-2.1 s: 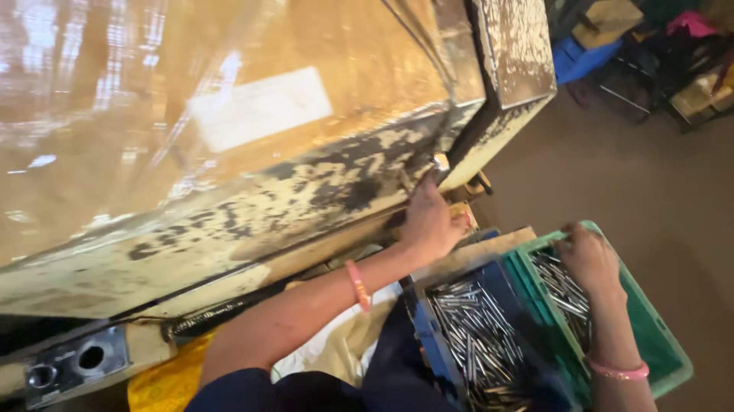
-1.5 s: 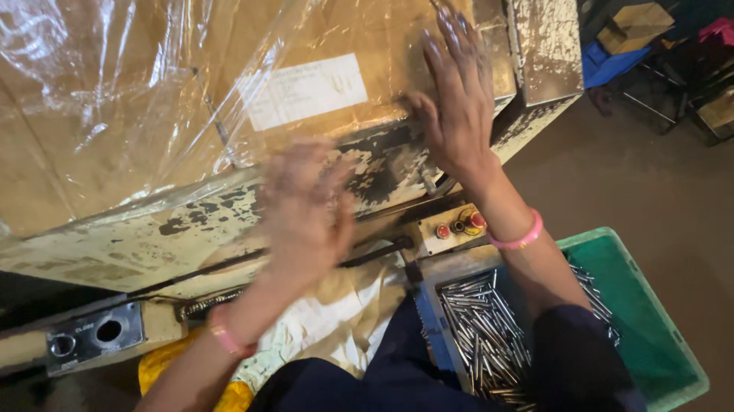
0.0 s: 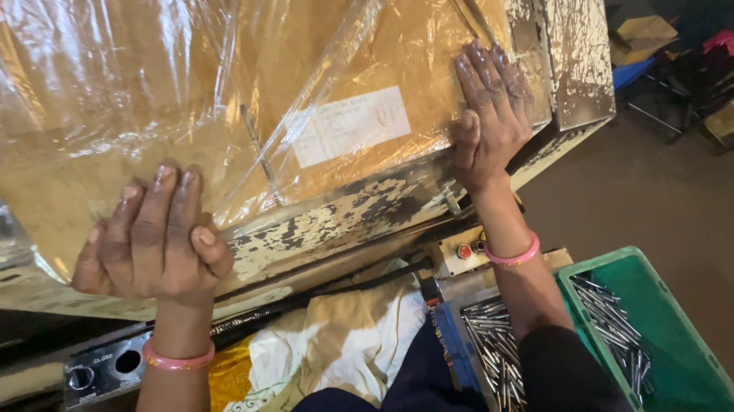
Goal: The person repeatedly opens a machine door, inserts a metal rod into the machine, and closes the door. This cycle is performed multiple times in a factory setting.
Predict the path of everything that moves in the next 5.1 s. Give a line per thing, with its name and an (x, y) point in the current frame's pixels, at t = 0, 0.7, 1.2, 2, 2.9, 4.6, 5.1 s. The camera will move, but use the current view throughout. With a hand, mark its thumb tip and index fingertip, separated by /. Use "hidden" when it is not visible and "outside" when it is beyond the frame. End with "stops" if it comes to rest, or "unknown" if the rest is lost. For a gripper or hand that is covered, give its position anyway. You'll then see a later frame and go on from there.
left hand: (193, 225)/(182, 176) (198, 210)/(192, 165) (199, 209)/(191, 163) (205, 203)/(199, 157) (219, 198)/(204, 155) (173, 238)/(160, 205) unknown
right hand: (475, 107)/(461, 58) (470, 104)/(453, 58) (466, 105)/(450, 59) (469, 102)/(454, 58) (482, 98)/(465, 48) (485, 109)/(487, 114) unknown

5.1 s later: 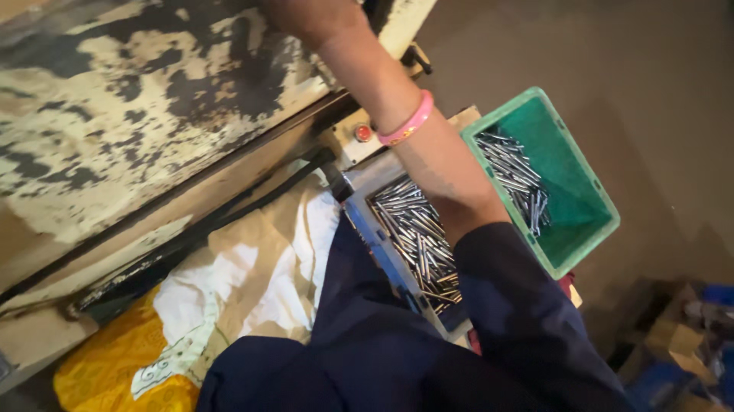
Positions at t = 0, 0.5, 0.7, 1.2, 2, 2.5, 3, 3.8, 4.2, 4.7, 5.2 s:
sliding machine door with plastic-covered cardboard: (138, 86) (138, 86) (172, 95) (196, 107) (129, 98) outside outside outside outside outside outside
thin metal rod: hidden hidden hidden hidden (429, 189) (299, 102) outside outside outside outside hidden

